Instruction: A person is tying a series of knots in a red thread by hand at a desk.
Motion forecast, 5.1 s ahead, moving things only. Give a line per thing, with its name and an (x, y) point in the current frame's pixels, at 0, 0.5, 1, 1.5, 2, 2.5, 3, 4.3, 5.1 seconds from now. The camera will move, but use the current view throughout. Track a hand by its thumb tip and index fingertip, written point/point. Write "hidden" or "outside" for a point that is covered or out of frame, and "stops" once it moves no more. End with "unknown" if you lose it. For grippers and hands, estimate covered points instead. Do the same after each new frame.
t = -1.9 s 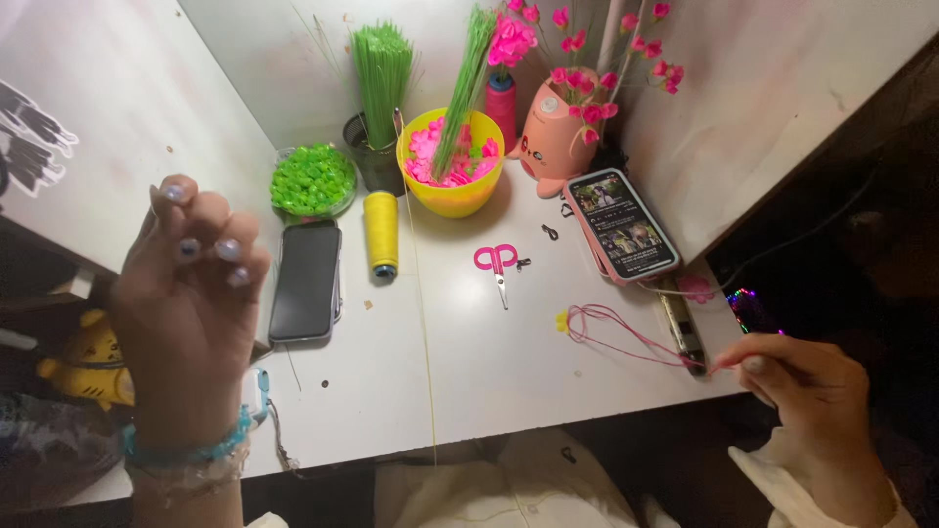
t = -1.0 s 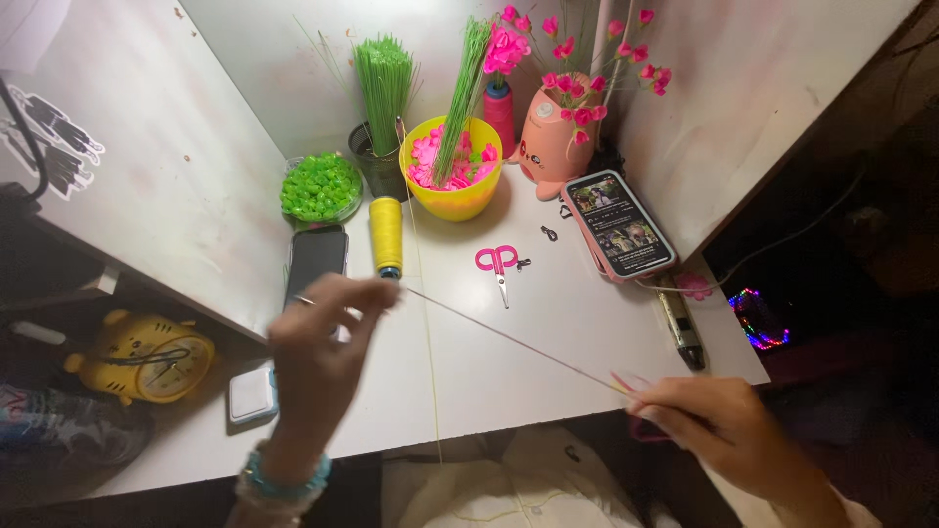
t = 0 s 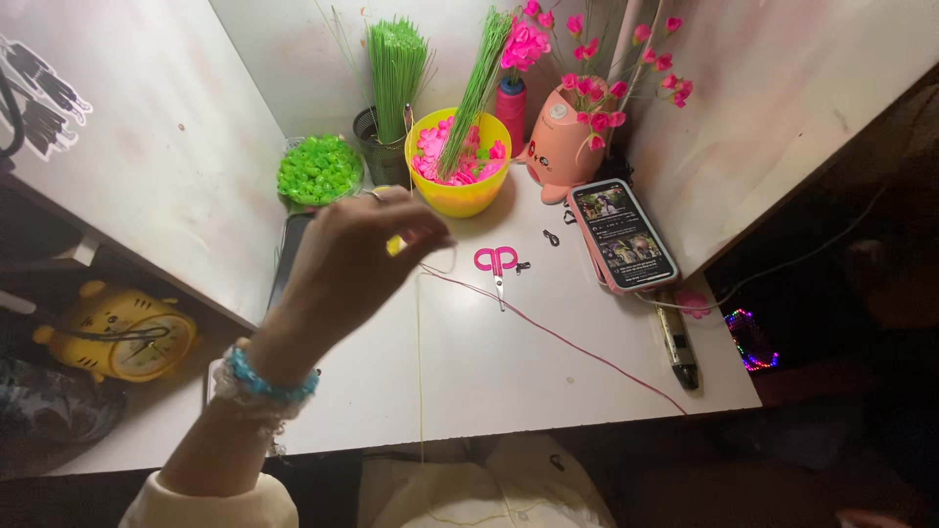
red thread: (536, 323) (490, 309) (470, 220) (429, 217) (420, 231) (388, 223) (387, 202) (390, 177) (391, 190)
left hand: (445, 239)/(437, 239) (462, 262)/(455, 251) (398, 159)/(388, 142) (384, 162)/(374, 147) (396, 175)/(407, 173) (340, 161)/(346, 143) (378, 170)/(385, 162) (373, 177)/(345, 159) (375, 166)/(380, 160)

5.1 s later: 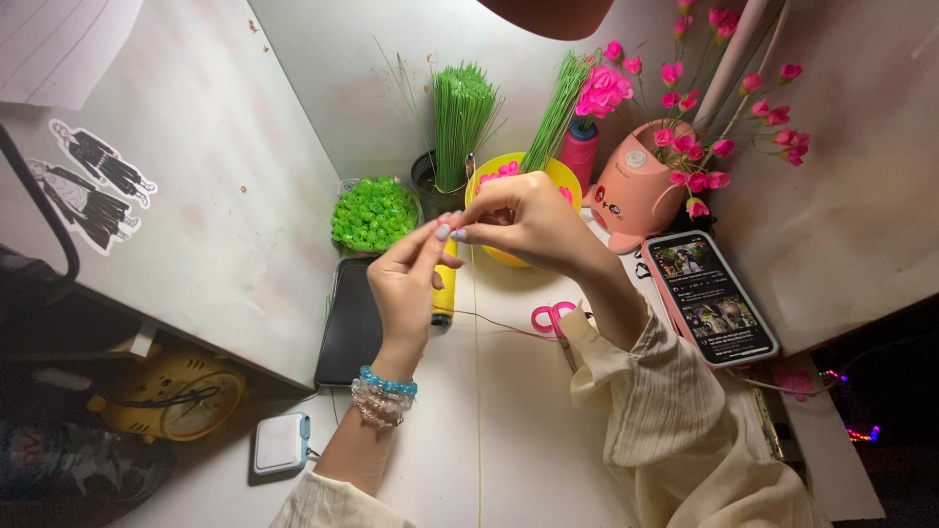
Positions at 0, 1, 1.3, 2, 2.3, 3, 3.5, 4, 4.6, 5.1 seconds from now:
red thread: (458, 257) (463, 259) (469, 259) (469, 258) (464, 255) (455, 257) (452, 256) (437, 249) (441, 239) (454, 240)
left hand: (441, 229)/(445, 221) (438, 229)/(458, 244) (450, 235)/(465, 248) (446, 233)/(463, 252) (445, 236)/(461, 253) (447, 237)/(448, 236) (433, 232)/(431, 231) (413, 229)/(421, 234) (431, 230)/(443, 229) (442, 231)/(454, 234)
right hand: (461, 232)/(457, 230) (480, 221)/(452, 210) (464, 221)/(439, 217) (453, 220)/(433, 205) (456, 213)/(452, 212) (452, 227)/(453, 238) (444, 236)/(451, 254) (434, 258)/(436, 233) (463, 199)/(461, 200) (463, 225)/(457, 167)

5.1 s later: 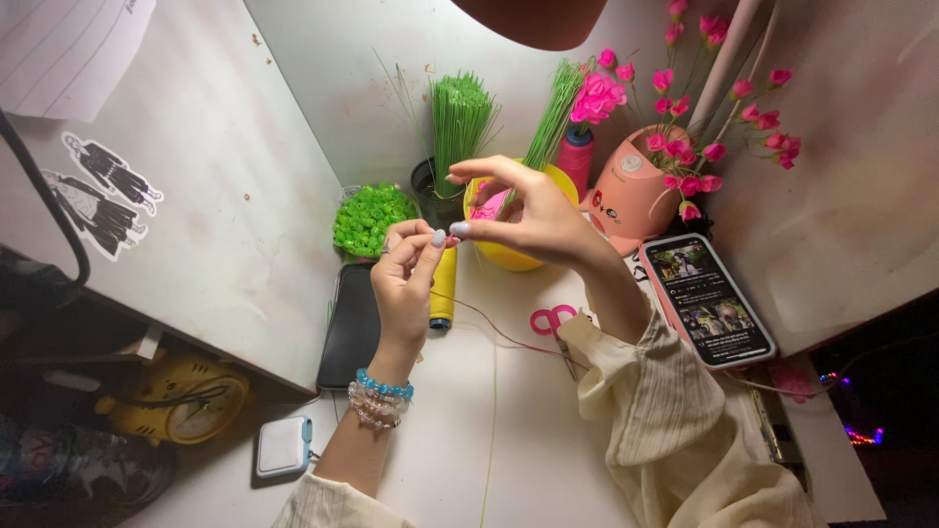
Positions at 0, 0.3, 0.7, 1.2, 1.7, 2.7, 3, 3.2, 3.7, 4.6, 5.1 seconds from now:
red thread: (450, 245) (449, 252) (443, 236) (445, 248) (470, 264) (451, 251) (448, 249) (451, 247) (462, 257) (456, 249) (464, 252)
left hand: (439, 236)/(451, 238) (441, 238)/(450, 242) (427, 230)/(438, 236) (447, 241)/(444, 226) (479, 256)/(478, 255) (444, 237)/(452, 240) (439, 236)/(447, 239) (442, 237)/(449, 238) (458, 254)/(466, 252) (448, 244)/(456, 240) (463, 249)/(468, 245)
right hand: (458, 230)/(453, 173) (453, 251)/(446, 241) (487, 222)/(481, 222) (506, 206)/(502, 209) (489, 240)/(493, 248) (456, 236)/(456, 236) (461, 236)/(463, 239) (467, 232)/(472, 235) (475, 239)/(474, 243) (483, 237)/(484, 241) (482, 238)/(482, 241)

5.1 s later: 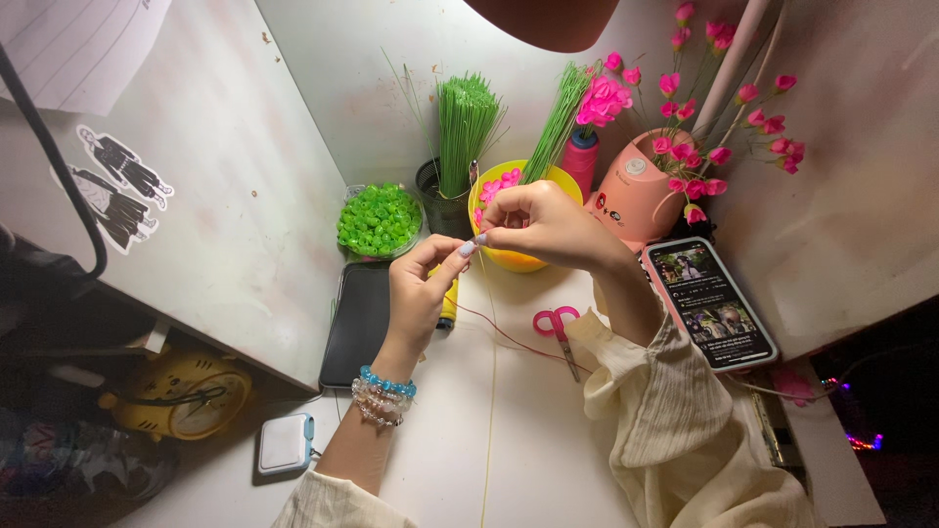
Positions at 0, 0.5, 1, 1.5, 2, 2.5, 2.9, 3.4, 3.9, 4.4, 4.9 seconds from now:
red thread: (469, 252) (461, 249) (451, 251) (451, 251) (450, 250) (449, 253) (452, 247) (461, 241) (453, 244) (467, 242) (460, 263)
left hand: (468, 249)/(473, 246) (454, 242)/(461, 243) (446, 235)/(449, 232) (443, 239)/(453, 241) (440, 236)/(450, 237) (435, 235)/(444, 237) (440, 234)/(448, 237) (454, 238)/(464, 240) (440, 238)/(456, 243) (459, 245)/(463, 255) (428, 232)/(441, 245)
right hand: (488, 239)/(488, 242) (485, 237)/(484, 240) (460, 245)/(460, 244) (461, 243)/(461, 242) (471, 248)/(471, 247) (465, 253)/(464, 249) (471, 234)/(467, 233) (470, 224)/(469, 231) (468, 245)/(471, 250) (475, 223)/(478, 238) (482, 214)/(479, 229)

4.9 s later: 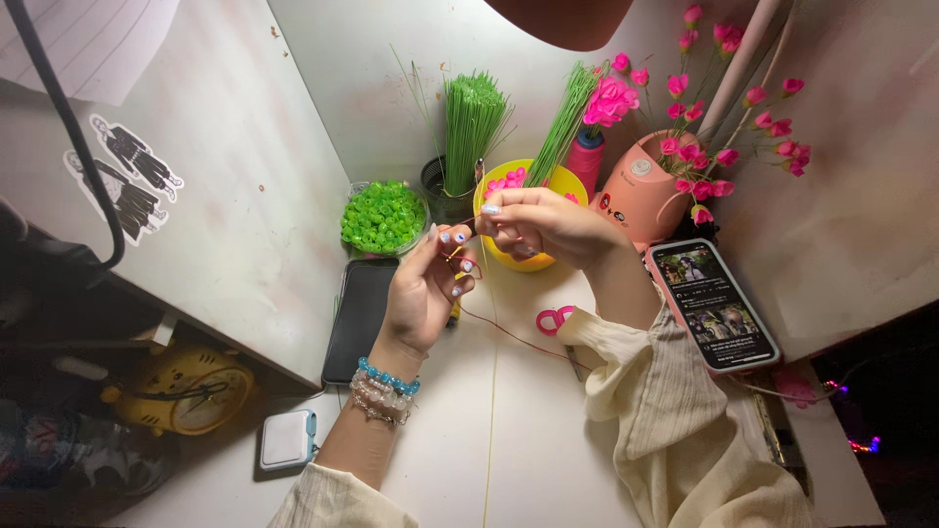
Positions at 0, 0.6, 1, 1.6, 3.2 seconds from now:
red thread: (467, 258) (472, 289) (469, 269) (467, 273) (492, 391)
yellow thread strand: (494, 378) (494, 378) (494, 378) (494, 378) (504, 452)
left hand: (435, 227)/(447, 240) (471, 231)/(476, 237) (467, 187)/(470, 194) (467, 200)/(468, 205) outside
right hand: (489, 210)/(486, 225) (496, 188)/(492, 200) (493, 156)/(492, 166) (495, 166)/(496, 172) (492, 301)/(487, 322)

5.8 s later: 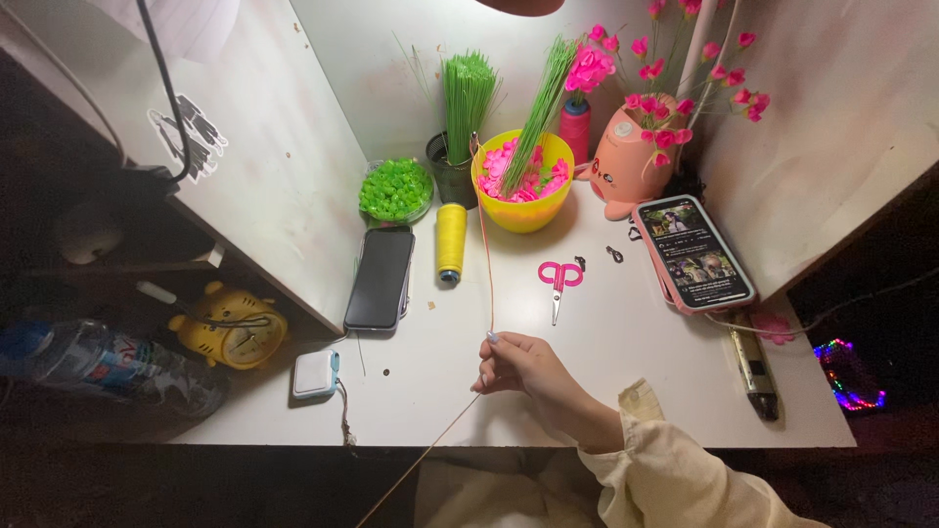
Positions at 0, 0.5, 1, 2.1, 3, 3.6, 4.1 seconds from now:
red thread: (489, 352) (495, 355) (492, 366) (483, 316) (472, 295) (480, 302) (473, 291)
yellow thread strand: (490, 330) (496, 334) (492, 343) (483, 316) (472, 302) (478, 308) (471, 301)
right hand: (490, 337)/(478, 359) (498, 345)/(490, 368) (495, 356)/(487, 380) (495, 245)/(497, 238) (492, 221)/(491, 219) (481, 228)/(479, 228) (482, 214)/(479, 214)

